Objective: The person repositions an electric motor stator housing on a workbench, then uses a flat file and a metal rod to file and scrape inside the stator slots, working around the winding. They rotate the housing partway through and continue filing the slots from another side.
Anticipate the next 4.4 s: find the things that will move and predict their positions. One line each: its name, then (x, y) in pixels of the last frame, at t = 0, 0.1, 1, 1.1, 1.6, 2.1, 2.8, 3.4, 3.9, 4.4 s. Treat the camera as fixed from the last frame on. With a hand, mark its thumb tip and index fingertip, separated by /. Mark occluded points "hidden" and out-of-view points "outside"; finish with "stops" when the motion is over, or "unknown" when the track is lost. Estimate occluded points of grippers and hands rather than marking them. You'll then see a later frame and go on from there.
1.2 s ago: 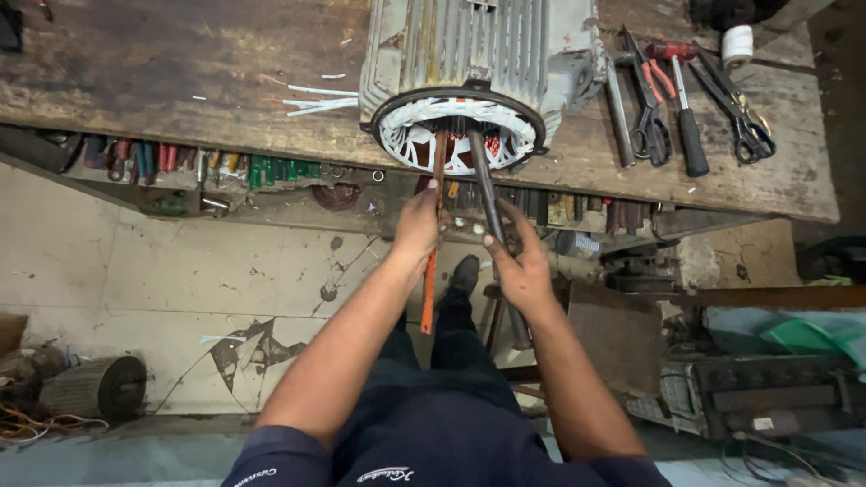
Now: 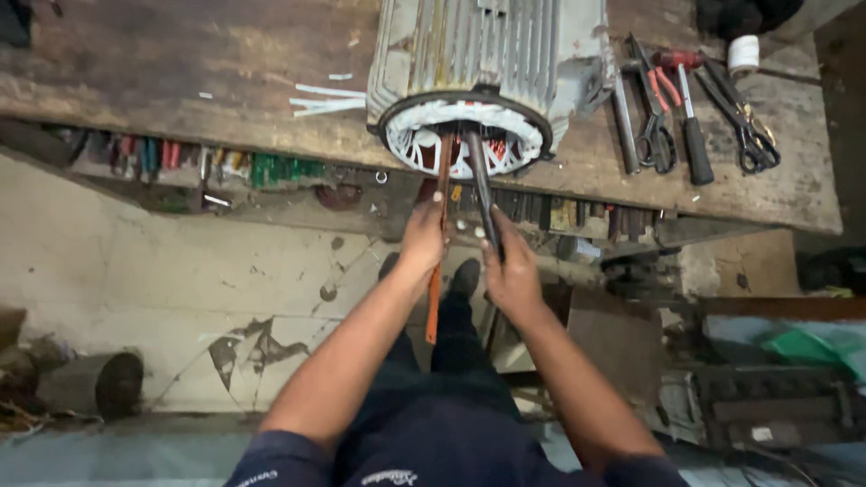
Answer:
orange flat file blade: (438, 238) (439, 240) (445, 238) (445, 233) (449, 219) (449, 215) (441, 257) (454, 214) (452, 243) (458, 236)
dark metal rod: (495, 241) (493, 242) (499, 237) (501, 233) (500, 206) (501, 208) (503, 250) (509, 212) (535, 259) (532, 258)
left hand: (436, 196)/(448, 215) (436, 200)/(448, 215) (443, 192)/(457, 208) (444, 183)/(460, 200) (448, 153)/(465, 178) (449, 154)/(465, 177) (436, 228)/(447, 251) (450, 153)/(464, 185) (449, 202)/(465, 221) (456, 190)/(470, 206)
right hand: (486, 243)/(496, 210) (485, 241)/(494, 208) (492, 232)/(506, 196) (489, 219)/(500, 185) (490, 186)/(498, 153) (488, 193)/(498, 158) (503, 265)/(513, 234) (502, 200)/(513, 168) (528, 268)/(542, 230) (523, 263)/(536, 223)

